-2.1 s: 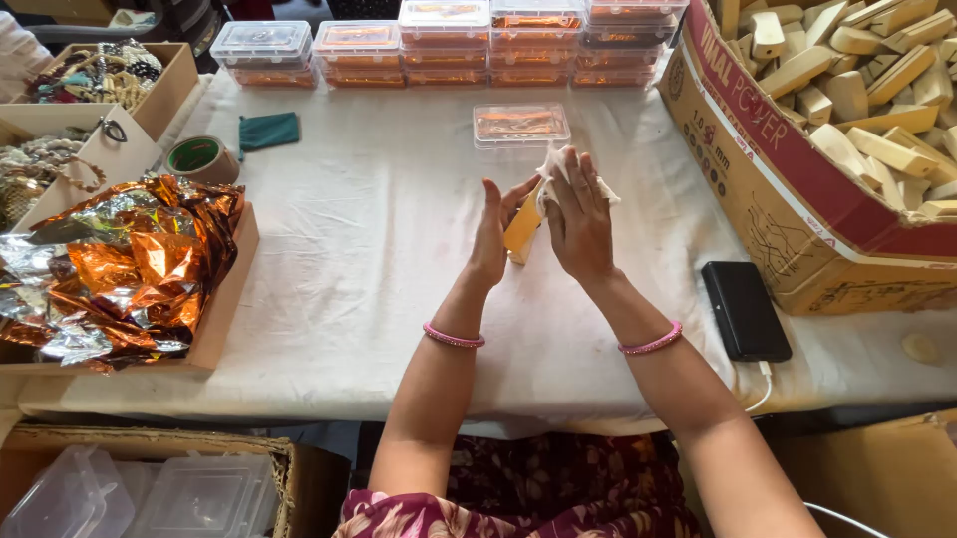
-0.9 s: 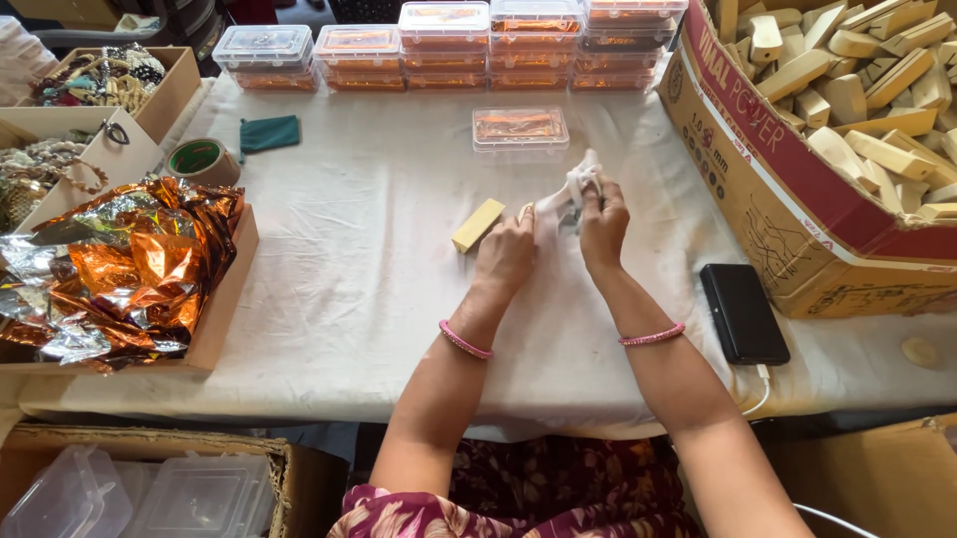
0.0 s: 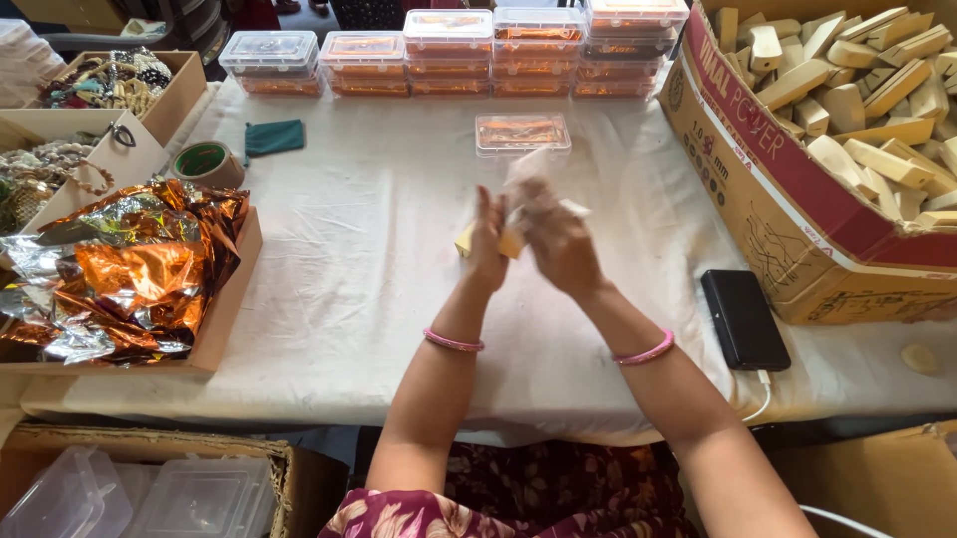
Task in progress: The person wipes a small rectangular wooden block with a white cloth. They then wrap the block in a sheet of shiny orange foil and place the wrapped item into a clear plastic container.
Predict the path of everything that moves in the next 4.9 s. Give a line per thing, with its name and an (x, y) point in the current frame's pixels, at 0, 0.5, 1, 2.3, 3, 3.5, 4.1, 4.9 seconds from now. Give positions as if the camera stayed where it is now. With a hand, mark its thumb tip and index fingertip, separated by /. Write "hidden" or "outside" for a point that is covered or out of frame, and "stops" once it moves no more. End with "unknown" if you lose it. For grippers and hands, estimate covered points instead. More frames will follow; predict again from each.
white cloth: (535, 182) (531, 182) (585, 194) (574, 214) (533, 187) (566, 204) (539, 234) (542, 208)
small wooden block: (470, 238) (470, 238) (490, 223) (572, 306) (516, 235) (550, 233) (509, 231) (552, 234)
small wooden block: (511, 238) (529, 224) (545, 290) (578, 317) (519, 240) (558, 238) (519, 230) hidden
left hand: (478, 192)/(512, 190) (528, 199)/(529, 180) (501, 242)/(486, 208) (565, 330)/(582, 298) (501, 200)/(530, 195) (550, 217)/(562, 215) (526, 230)/(487, 195) (564, 249)/(555, 222)
right hand: (527, 225)/(520, 211) (548, 219)/(539, 193) (610, 189)/(610, 170) (596, 195)/(599, 192) (524, 226)/(532, 183) (581, 191)/(573, 193) (533, 235)/(535, 222) (566, 199)/(549, 197)

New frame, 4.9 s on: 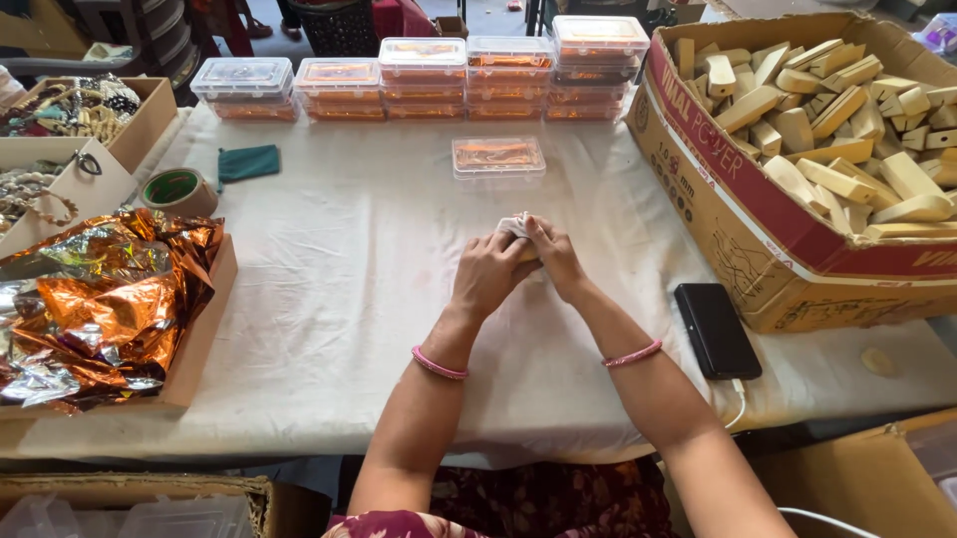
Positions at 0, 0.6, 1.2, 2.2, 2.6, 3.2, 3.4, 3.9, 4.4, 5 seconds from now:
white cloth: (513, 227) (485, 222) (507, 248) (555, 226) (523, 241) (534, 242) (533, 238) (524, 242) (517, 234) (537, 233)
small wooden block: (523, 253) (460, 212) (480, 222) (506, 241) (493, 259) (508, 268) (512, 267) hidden hidden (500, 258)
left hand: (535, 267)/(526, 240) (449, 215)/(478, 212) (462, 219)/(476, 205) (520, 258)/(502, 211) (503, 276)/(465, 206) (502, 286)/(498, 234) (507, 287)/(495, 231) (495, 266)/(479, 242) (500, 266)/(488, 247) (505, 275)/(490, 251)
right hand: (535, 218)/(519, 216) (477, 272)/(469, 242) (490, 268)/(485, 253) (562, 212)/(560, 190) (515, 250)/(509, 231) (543, 243)/(533, 228) (544, 240)/(538, 229) (491, 275)/(482, 251) (501, 258)/(496, 250) (516, 255)/(518, 232)

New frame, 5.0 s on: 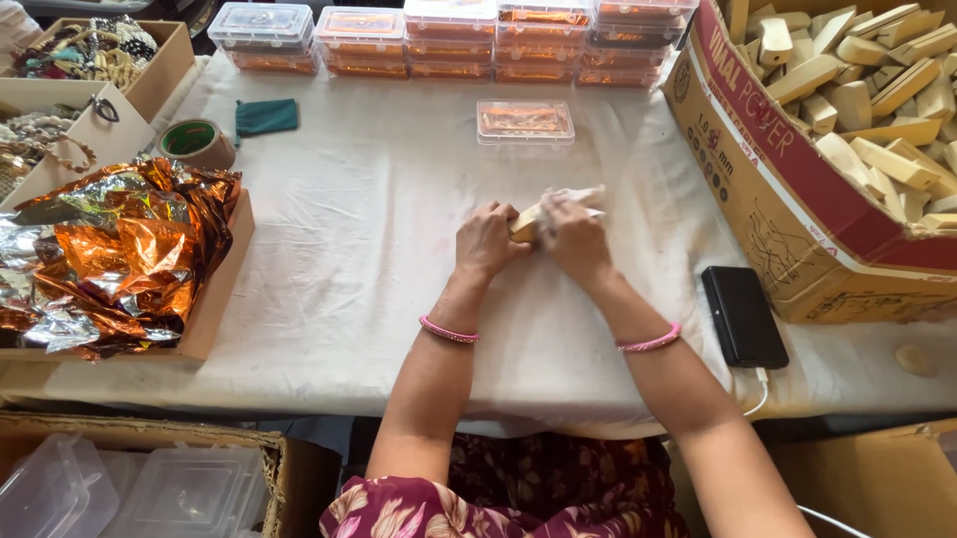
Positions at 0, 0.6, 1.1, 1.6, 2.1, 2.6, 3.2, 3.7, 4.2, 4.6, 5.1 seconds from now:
white cloth: (565, 202) (544, 199) (555, 199) (568, 203) (574, 196) (590, 197) (556, 204) (554, 195) (552, 195) (562, 194) (574, 191)
left hand: (529, 243)/(515, 218) (523, 238)/(518, 211) (528, 239)/(520, 214) (530, 248)/(519, 215) (536, 246)/(522, 213) (538, 244)/(524, 211) (530, 239)/(520, 211) (525, 234)/(518, 209) (527, 233)/(519, 208) (537, 236)/(531, 190) (538, 221)/(545, 176)
right hand: (542, 224)/(545, 200) (518, 238)/(516, 228) (534, 226)/(535, 210) (552, 224)/(549, 212) (559, 215)/(556, 208) (571, 210)/(571, 203) (541, 223)/(543, 213) (534, 226)/(532, 210) (536, 219)/(538, 211) (549, 214)/(547, 202) (551, 216)/(544, 200)

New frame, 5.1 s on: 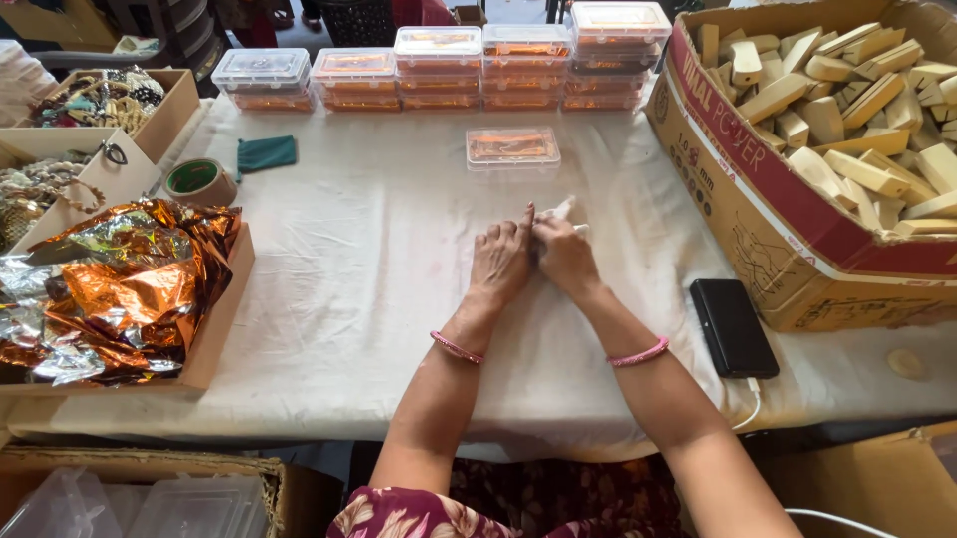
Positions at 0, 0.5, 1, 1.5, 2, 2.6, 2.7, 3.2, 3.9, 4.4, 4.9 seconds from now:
white cloth: (558, 215) (514, 233) (533, 207) (539, 218) (536, 239) (542, 209) (509, 230) (534, 229) (504, 244) (527, 240) (536, 201)
small wooden block: hidden (491, 204) (504, 219) (521, 238) (520, 229) (505, 243) (487, 209) (487, 207) (486, 204) (503, 204) (519, 255)
left hand: (526, 245)/(529, 201) (473, 208)/(498, 201) (486, 213)/(515, 210) (521, 226)/(530, 209) (508, 216)/(523, 214) (495, 222)/(522, 216) (469, 219)/(499, 206) (524, 263)/(495, 193) (481, 206)/(478, 192) (486, 215)/(504, 202) (521, 223)/(533, 210)
right hand: (537, 239)/(530, 225) (508, 255)/(494, 233) (510, 243)/(500, 220) (542, 217)/(539, 202) (536, 219)/(550, 194) (503, 255)/(508, 204) (490, 274)/(472, 255) (524, 251)/(516, 234) (504, 262)/(492, 238) (496, 264)/(486, 227) (520, 232)/(547, 182)

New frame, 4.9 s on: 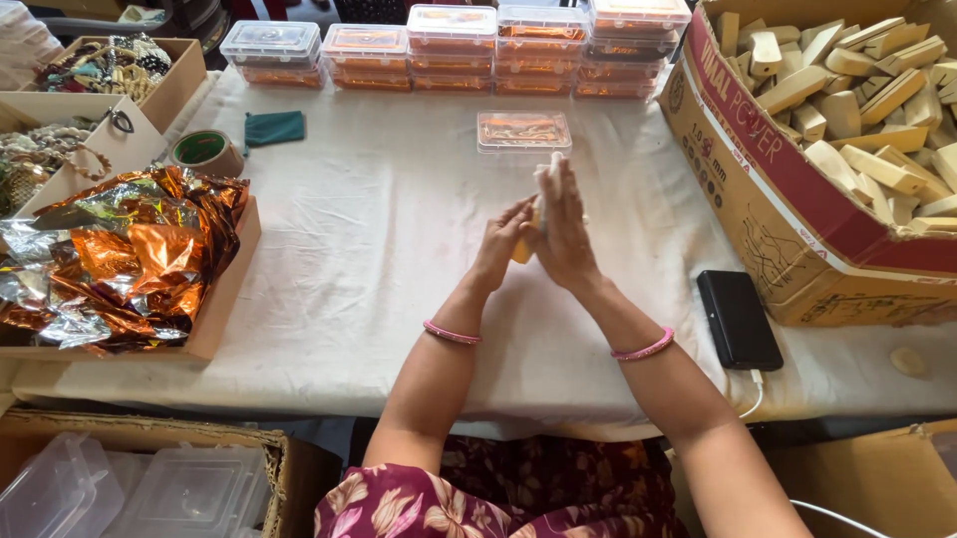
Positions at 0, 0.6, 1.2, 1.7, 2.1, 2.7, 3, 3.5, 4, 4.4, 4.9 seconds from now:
white cloth: (546, 187) (588, 174) (516, 217) (518, 225) (572, 186) (596, 185) (536, 201) (509, 231) (523, 196) (526, 207) (544, 219)
small wooden block: (525, 242) (549, 233) (490, 207) (498, 182) (537, 224) (514, 209) (509, 202) (499, 190) (478, 189) (462, 188) (471, 216)
small wooden block: hidden hidden hidden hidden hidden (546, 223) (546, 223) (546, 223) (536, 216) (528, 210) (518, 202)
left hand: (528, 209)/(542, 196) (555, 251)/(550, 201) (495, 190)/(479, 176) (480, 188)/(506, 178) (534, 203)/(546, 196) (517, 198)/(527, 197) (513, 203)/(528, 186) (485, 193)/(499, 172) (506, 197)/(524, 181) (465, 182)/(449, 166) (508, 194)/(506, 183)
right hand: (528, 218)/(558, 167) (582, 190)/(576, 182) (514, 235)/(511, 206) (488, 263)/(495, 201) (574, 192)/(567, 168) (593, 185)/(596, 164) (508, 235)/(509, 196) (477, 271)/(476, 216) (514, 230)/(513, 194) (520, 233)/(513, 203) (532, 210)/(531, 195)

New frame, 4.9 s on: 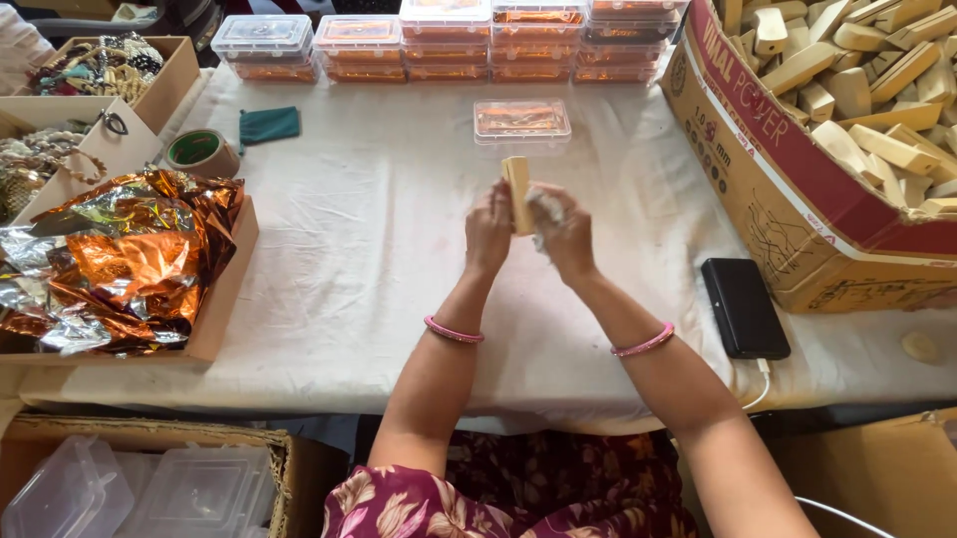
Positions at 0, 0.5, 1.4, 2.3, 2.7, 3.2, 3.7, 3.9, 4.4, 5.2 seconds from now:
white cloth: (544, 211) (561, 176) (511, 207) (570, 208) (546, 224) (524, 235) (550, 215) (515, 215) (528, 218) (578, 187)
small wooden block: (469, 210) (479, 239) (479, 239) (479, 239) (493, 208) (503, 197) (511, 209) (507, 195) (507, 184) (547, 229)
small wooden block: (517, 194) (546, 221) (510, 175) (534, 224) (503, 215) (524, 182) (528, 184) (530, 182) (533, 181) (554, 229)
left hand: (508, 186)/(505, 175) (544, 199)/(547, 179) (483, 181)/(499, 155) (542, 201)/(541, 175) (502, 222)/(488, 187) (507, 198)/(500, 180) (500, 193)/(518, 178) (488, 181)/(528, 172) (481, 184)/(521, 172) (547, 207)/(565, 204)
right hand: (532, 202)/(531, 186) (553, 198)/(575, 156) (503, 239)/(494, 209) (588, 168)/(583, 168) (546, 222)/(537, 207) (519, 221)/(518, 187) (534, 210)/(526, 181) (511, 224)/(499, 190) (508, 233)/(497, 210) (560, 188)/(555, 172)

